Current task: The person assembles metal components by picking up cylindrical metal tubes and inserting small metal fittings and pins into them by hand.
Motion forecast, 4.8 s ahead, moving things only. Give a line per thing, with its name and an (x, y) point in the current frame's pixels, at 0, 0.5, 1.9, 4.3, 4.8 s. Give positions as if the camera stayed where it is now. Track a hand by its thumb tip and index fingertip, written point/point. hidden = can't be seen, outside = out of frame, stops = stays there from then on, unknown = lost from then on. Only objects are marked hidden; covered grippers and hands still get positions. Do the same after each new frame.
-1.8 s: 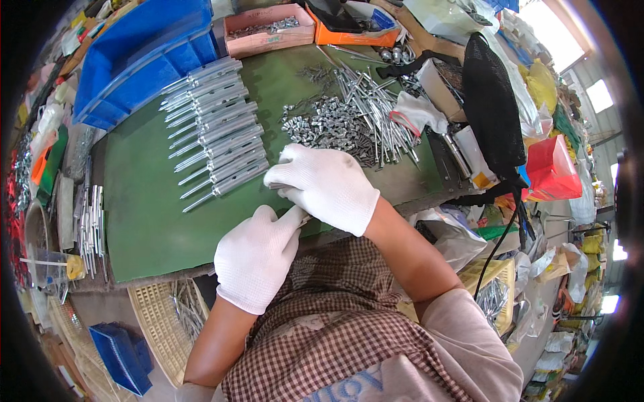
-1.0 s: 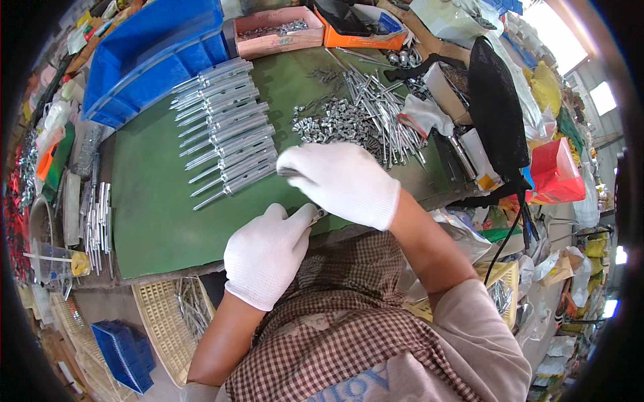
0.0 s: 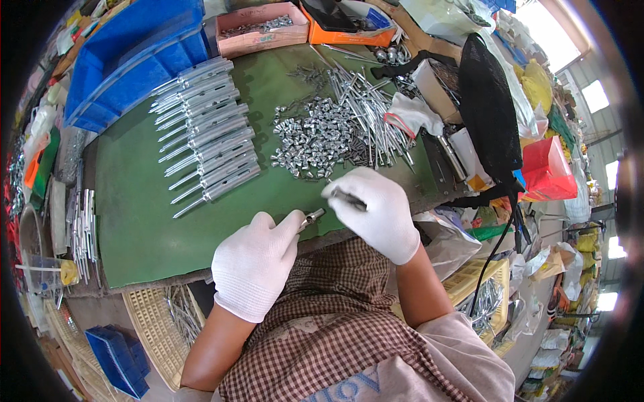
short dark metal punch tool: (349, 199) (350, 183) (353, 164) (411, 161) (408, 152)
silver metal tube with rod: (303, 222) (299, 221) (300, 184) (366, 155) (367, 153)
left hand: (291, 236)/(295, 223) (286, 235)/(292, 216) (275, 204)/(280, 182) (362, 159)/(373, 156) (365, 160)/(375, 158)
right hand: (335, 201)/(333, 190) (337, 182)/(333, 168) (342, 168)/(334, 169) (399, 161)/(401, 154) (399, 154)/(405, 151)

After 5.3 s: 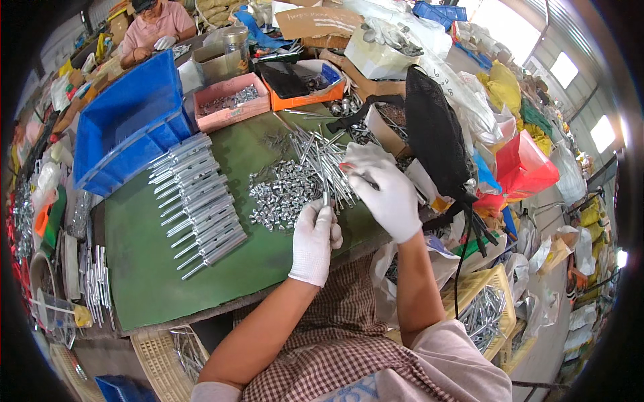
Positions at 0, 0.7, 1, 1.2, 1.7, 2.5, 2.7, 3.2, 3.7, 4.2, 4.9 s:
short dark metal punch tool: (369, 181) hidden hidden hidden hidden hidden (367, 246) (358, 265) (316, 255) (316, 260) (315, 261)
silver metal tube with rod: (326, 200) (367, 230) (499, 238) hidden hidden hidden hidden hidden hidden hidden hidden
silver metal tube with rod: (214, 256) (214, 256) (220, 252) (223, 249) (232, 242) (163, 266) (122, 284) (113, 292) stops
silver metal tube with rod: (209, 247) (209, 247) (209, 247) (209, 247) (209, 247) (209, 247) (209, 247) (234, 240) (280, 265) (279, 276) (275, 275)
left hand: (328, 207)/(333, 205) (327, 220)/(327, 218) (331, 227)/(334, 226) (330, 233)/(334, 232) (234, 261)/(228, 249) (174, 275)/(166, 271) (127, 290)/(120, 286) (234, 248)/(229, 237) (272, 280)/(269, 263) (270, 285)/(281, 266) (269, 284)/(276, 268)
right hand: (357, 181)/(355, 178) (373, 222)/(369, 219) (501, 237)/(501, 233) (518, 162)/(526, 161) (459, 243)/(461, 237) (376, 239)/(368, 238) (352, 241)/(347, 240) (337, 258)/(336, 256) (305, 258)/(292, 259) (298, 266)/(301, 265) (300, 269)/(297, 260)

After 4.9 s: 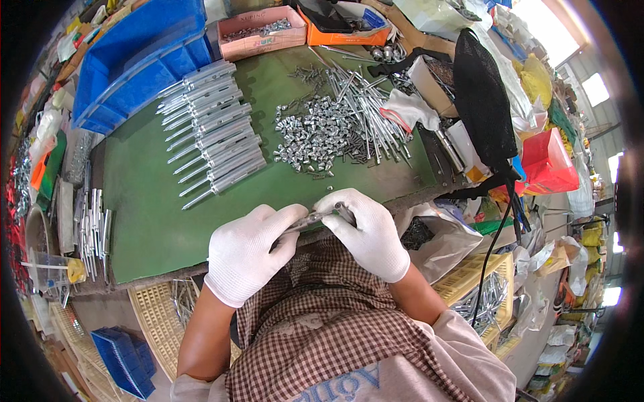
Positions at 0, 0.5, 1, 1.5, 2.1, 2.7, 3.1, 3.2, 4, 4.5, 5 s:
short dark metal punch tool: (344, 213) (320, 173) (316, 182) (325, 210) (331, 212) (334, 212) (356, 177) (355, 180) (349, 186) (346, 189) (330, 187)
silver metal tube with rod: (299, 224) (303, 219) (303, 218) (302, 221) (308, 221) (313, 219) hidden hidden hidden hidden hidden
silver metal tube with rod: (224, 183) (224, 183) (224, 183) (224, 183) (224, 183) (224, 183) (224, 183) (224, 183) (224, 183) (249, 178) (293, 205)
left hand: (287, 234)/(298, 216) (293, 231)/(295, 217) (293, 229)/(296, 216) (294, 230)/(295, 217) (297, 231)/(300, 218) (301, 235)/(306, 213) (299, 232)/(307, 212) (299, 232)/(305, 214) (201, 316)/(185, 298) (247, 185)/(240, 173) (285, 221)/(281, 203)
right hand: (326, 220)/(323, 209) (328, 179)/(330, 172) (332, 183)/(329, 178) (319, 214)/(321, 203) (326, 217)/(325, 209) (323, 220)/(327, 206) (376, 148)/(348, 191) (366, 157)/(343, 200) (350, 159)/(332, 154) (331, 183)/(311, 183) (318, 190)/(302, 190)

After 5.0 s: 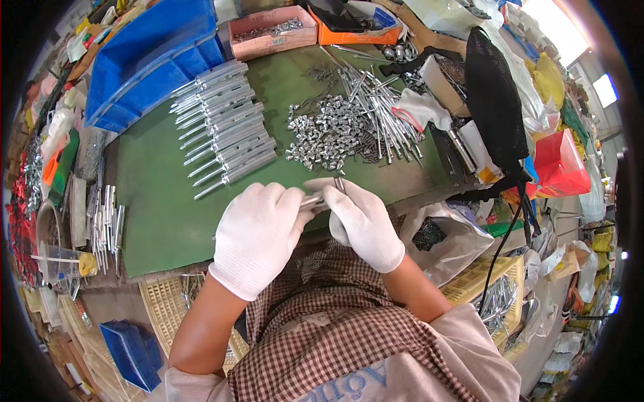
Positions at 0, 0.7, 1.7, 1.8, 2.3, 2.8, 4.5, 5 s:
short dark metal punch tool: (340, 187) (349, 196) (349, 180) (342, 200) (331, 212) (330, 194) (358, 191) (385, 222)
silver metal tube with rod: (304, 204) (305, 211) (313, 215) (315, 214) (313, 219) (316, 215) (280, 238) hidden
left hand: (295, 220)/(292, 202) (291, 223)/(302, 199) (299, 227)/(303, 215) (301, 227)/(305, 214) (302, 228)/(306, 215) (303, 229)/(306, 215) (311, 222)/(302, 220) (155, 318)/(147, 308)
right hand: (328, 190)/(312, 190) (326, 203)/(325, 197) (332, 183)/(341, 178) (328, 203)/(334, 197) (328, 215)/(330, 207) (342, 192)/(341, 187) (377, 160)/(357, 201) (428, 209)/(416, 206)

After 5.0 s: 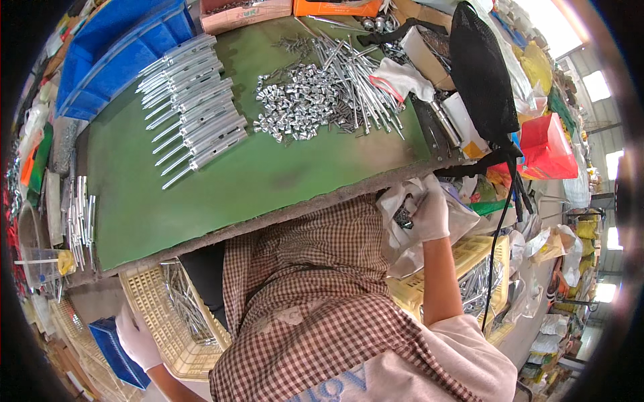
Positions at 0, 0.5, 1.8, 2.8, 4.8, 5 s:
short dark metal punch tool: (364, 196) (386, 220) (291, 151) (325, 141) (322, 168) (322, 174)
silver metal tube with rod: (204, 159) (230, 151) (279, 192) (289, 191) (286, 192) (283, 197)
left hand: (136, 310)/(127, 300) (227, 161)/(223, 145) (266, 208)/(269, 195) (279, 208)/(280, 191) (276, 211)/(281, 191) (279, 209)/(276, 196)
right hand: (410, 184)/(397, 181) (368, 221)/(354, 225) (300, 150)/(295, 145) (315, 146)/(321, 139) (332, 128)/(315, 178) (328, 143)/(306, 190)

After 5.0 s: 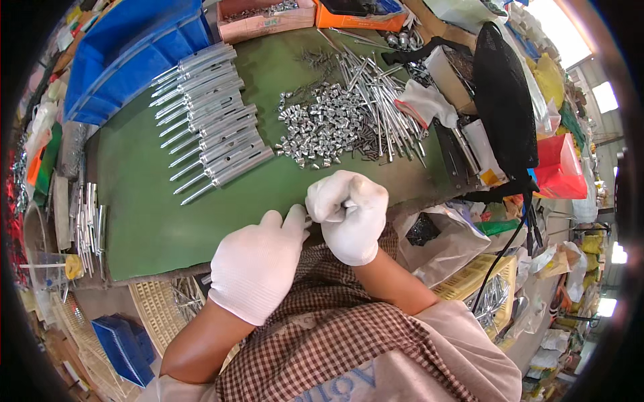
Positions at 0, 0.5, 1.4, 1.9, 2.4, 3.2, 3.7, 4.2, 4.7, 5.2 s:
short dark metal punch tool: (348, 205) (367, 170) (335, 194) (347, 203) (356, 151) (360, 130) (365, 141) (357, 166) (356, 191) (347, 161)
silver metal tube with rod: (227, 177) (227, 177) (279, 203) (301, 219) (310, 215) (313, 211) (324, 204) (335, 195) (334, 196) (322, 213)
left hand: (299, 233)/(297, 220) (184, 304)/(169, 283) (278, 220)/(273, 197) (282, 234)/(295, 211) (291, 229)/(299, 216) (298, 224)/(303, 212) (306, 216)/(313, 204) (322, 208)/(330, 191) (319, 200)/(329, 191) (306, 229)/(311, 213)
right hand: (357, 174)/(330, 219) (362, 167)/(339, 170) (325, 196)/(307, 193) (320, 213)/(325, 208) (343, 155)/(347, 144) (348, 132)/(353, 128) (345, 148)/(349, 146) (345, 175)/(349, 166) (349, 194)/(352, 186) (344, 167)/(347, 158)

